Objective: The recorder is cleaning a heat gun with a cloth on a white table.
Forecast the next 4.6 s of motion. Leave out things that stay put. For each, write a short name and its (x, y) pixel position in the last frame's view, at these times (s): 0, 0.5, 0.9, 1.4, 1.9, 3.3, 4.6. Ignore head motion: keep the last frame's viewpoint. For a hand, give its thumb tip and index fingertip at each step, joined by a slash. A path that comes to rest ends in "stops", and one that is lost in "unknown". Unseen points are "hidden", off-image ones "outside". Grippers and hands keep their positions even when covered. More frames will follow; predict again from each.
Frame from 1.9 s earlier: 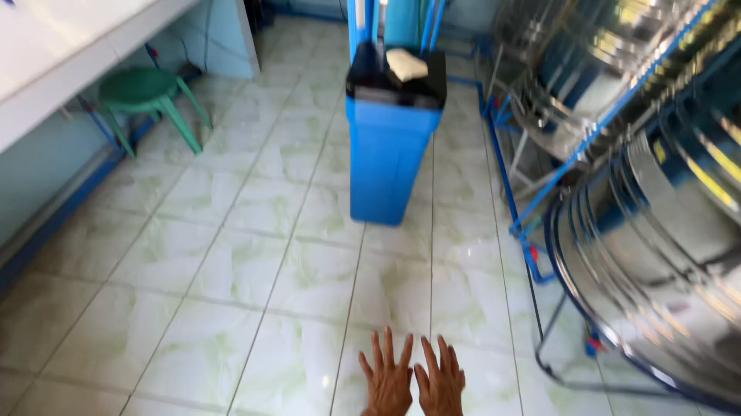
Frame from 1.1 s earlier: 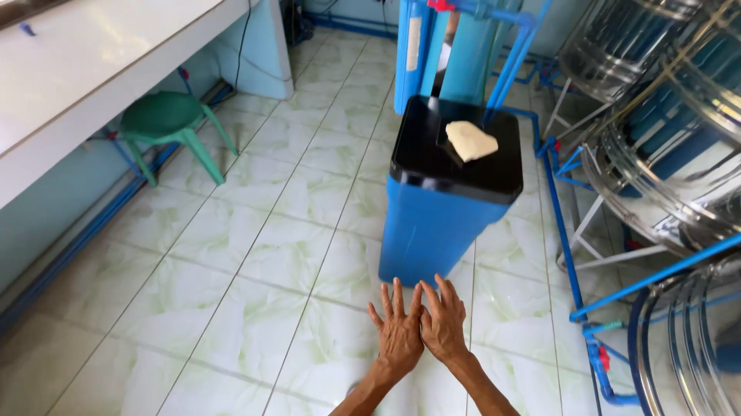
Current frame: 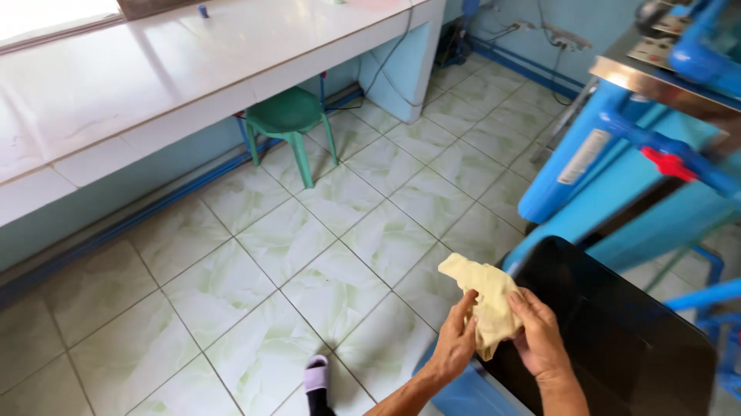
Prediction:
pale yellow cloth: (487, 298) (329, 168) (343, 102) (390, 47) outside outside outside
left hand: (479, 322)/(477, 294) (363, 202)/(366, 196) (357, 126)/(360, 122) (375, 103)/(378, 96) (412, 43)/(424, 63) outside outside
right hand: (516, 297)/(505, 290) (381, 210)/(384, 203) (385, 156)/(378, 162) (422, 88)/(413, 91) (441, 44)/(435, 47) outside outside

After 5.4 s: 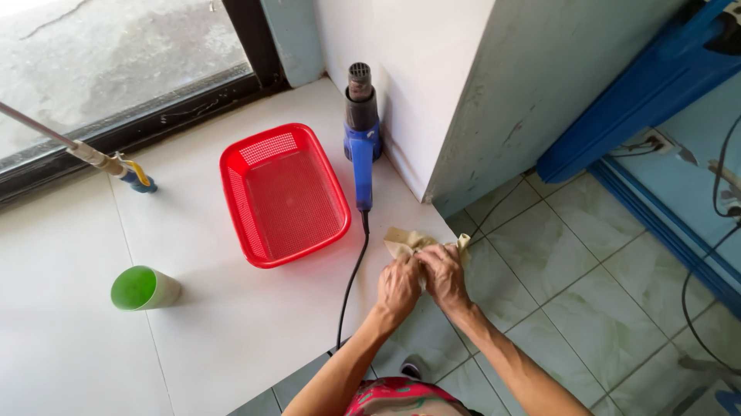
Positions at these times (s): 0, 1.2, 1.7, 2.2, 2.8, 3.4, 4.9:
pale yellow cloth: (417, 246) (391, 223) (362, 267) (259, 261) (257, 245) (285, 236) (211, 226)
red plastic basket: (285, 194) (285, 194) (270, 167) (74, 243) outside stops
blue corded heat gun: (362, 136) (362, 136) (362, 136) (362, 136) (362, 136) (362, 136) (327, 205)
left hand: (414, 273)/(417, 264) (284, 274)/(287, 274) (265, 234)/(276, 230) (10, 353)/(27, 349) (96, 357)/(96, 347) (305, 255)/(292, 230) (190, 235)/(203, 222)
right hand: (424, 262)/(416, 256) (392, 227)/(384, 221) (362, 246)/(359, 238) (259, 249)/(261, 235) (245, 268)/(245, 244) (342, 196)/(369, 177) (363, 233)/(364, 237)

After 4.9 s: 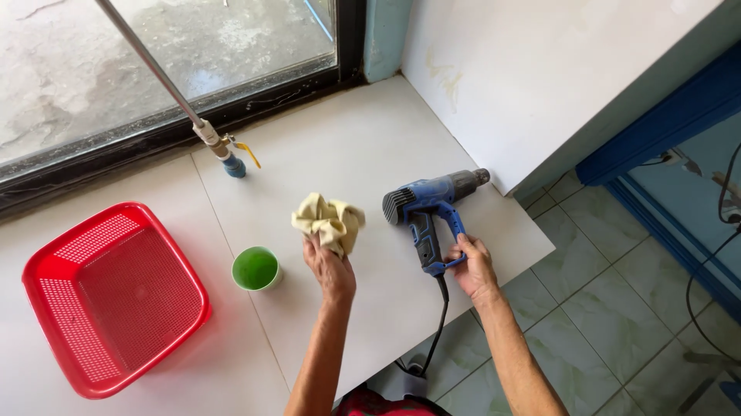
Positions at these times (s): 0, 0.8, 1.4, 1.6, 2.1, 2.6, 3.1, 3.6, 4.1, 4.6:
pale yellow cloth: (329, 222) (487, 211) (412, 204) (431, 214) (429, 210) (418, 217) (421, 204) (482, 228) (500, 227) (454, 205)
blue corded heat gun: (428, 206) (429, 214) (406, 219) (411, 219) (410, 220) (412, 223) (408, 219) (425, 216) (426, 224) (420, 227)
left hand: (312, 231)/(315, 218) (452, 269)/(451, 245) (455, 286)/(456, 271) (455, 286)/(454, 275) (456, 283)/(456, 273) (455, 282)/(457, 260) (452, 284)/(456, 274) (452, 287)/(459, 266) (446, 289)/(450, 275) (444, 292)/(447, 282)
right hand: (463, 235)/(464, 240) (506, 194)/(491, 190) (411, 212)/(411, 200) (431, 189)/(430, 185) (425, 193)/(426, 189) (397, 197)/(397, 196) (416, 216)/(420, 212) (495, 209)/(496, 205) (512, 202)/(514, 190) (449, 212)/(446, 207)

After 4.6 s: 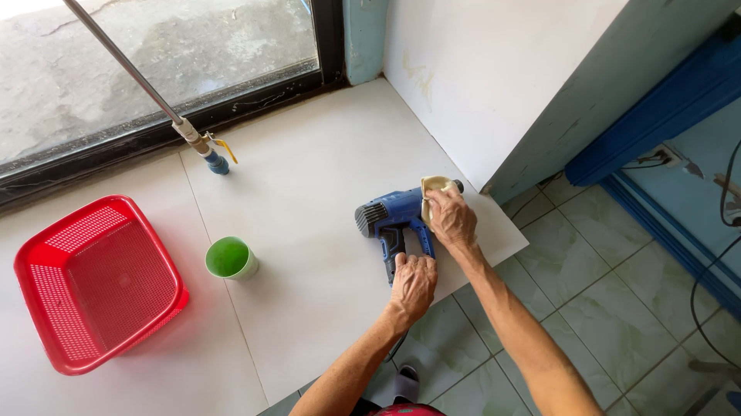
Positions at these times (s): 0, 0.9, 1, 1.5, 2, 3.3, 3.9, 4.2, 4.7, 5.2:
pale yellow cloth: (434, 194) (444, 191) (416, 184) (411, 193) (410, 200) (421, 195) (425, 196) (423, 202) (411, 203) (393, 214)
right hand: (430, 201)/(428, 196) (440, 176)/(437, 172) (418, 190)/(415, 187) (410, 195)/(407, 188) (422, 221)/(424, 214) (416, 194)/(422, 194) (429, 214)/(432, 208) (423, 218)/(426, 213) (412, 223)/(413, 217) (383, 236)/(384, 230)

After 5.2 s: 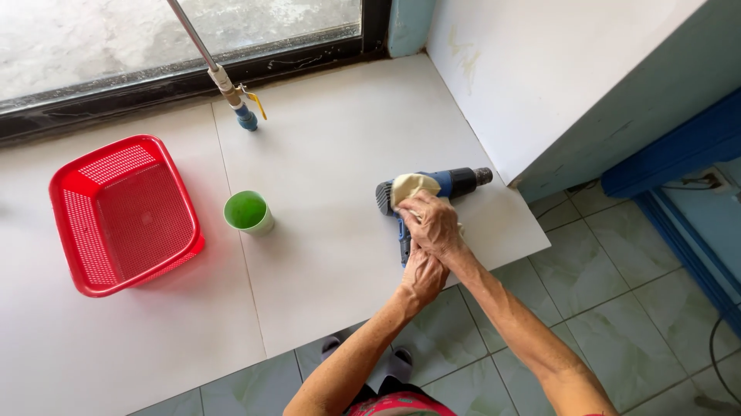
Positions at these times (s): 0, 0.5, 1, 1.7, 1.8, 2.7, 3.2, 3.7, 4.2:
pale yellow cloth: (413, 191) (420, 193) (474, 199) (462, 169) (468, 186) (471, 215) (460, 206) (460, 210) (462, 187)
blue corded heat gun: (431, 188) (409, 200) (419, 199) (420, 196) (420, 196) (419, 195) (422, 192) (424, 195) (421, 198)
left hand: (441, 265)/(449, 242) (438, 261)/(441, 248) (446, 265)/(440, 251) (443, 256)/(442, 253) stops
right hand: (400, 211)/(402, 205) (424, 188)/(425, 182) (477, 180)/(479, 175) (455, 180)/(459, 180) (462, 198)/(464, 197) (488, 204)/(492, 203) (459, 201)/(461, 198) (452, 210)/(453, 207) (451, 190)/(450, 178)

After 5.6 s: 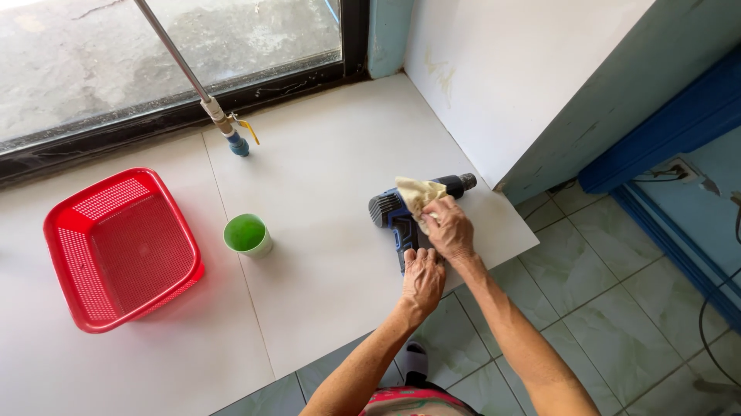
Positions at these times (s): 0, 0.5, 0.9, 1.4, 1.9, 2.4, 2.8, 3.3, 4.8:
pale yellow cloth: (420, 195) (441, 209) (459, 270) (444, 218) (476, 275) (470, 259) (452, 250) (450, 219) (441, 207)
blue corded heat gun: (404, 209) (413, 202) (415, 203) (416, 200) (419, 204) (419, 204) (434, 204) (422, 202) (408, 185)
left hand: (433, 276)/(434, 267) (431, 276)/(435, 267) (429, 276)/(435, 265) (435, 274)/(438, 266) (437, 269)/(438, 264) (426, 260)/(429, 262) (422, 217)/(415, 223) (418, 203)/(415, 198) (439, 178)/(427, 156)
right hand: (424, 214)/(429, 214) (435, 219)/(440, 210) (452, 265)/(455, 261) (438, 229)/(435, 226) (470, 248)/(464, 249) (491, 238)/(485, 229) (474, 231)/(471, 222) (473, 195)/(473, 186) (433, 178)/(429, 172)

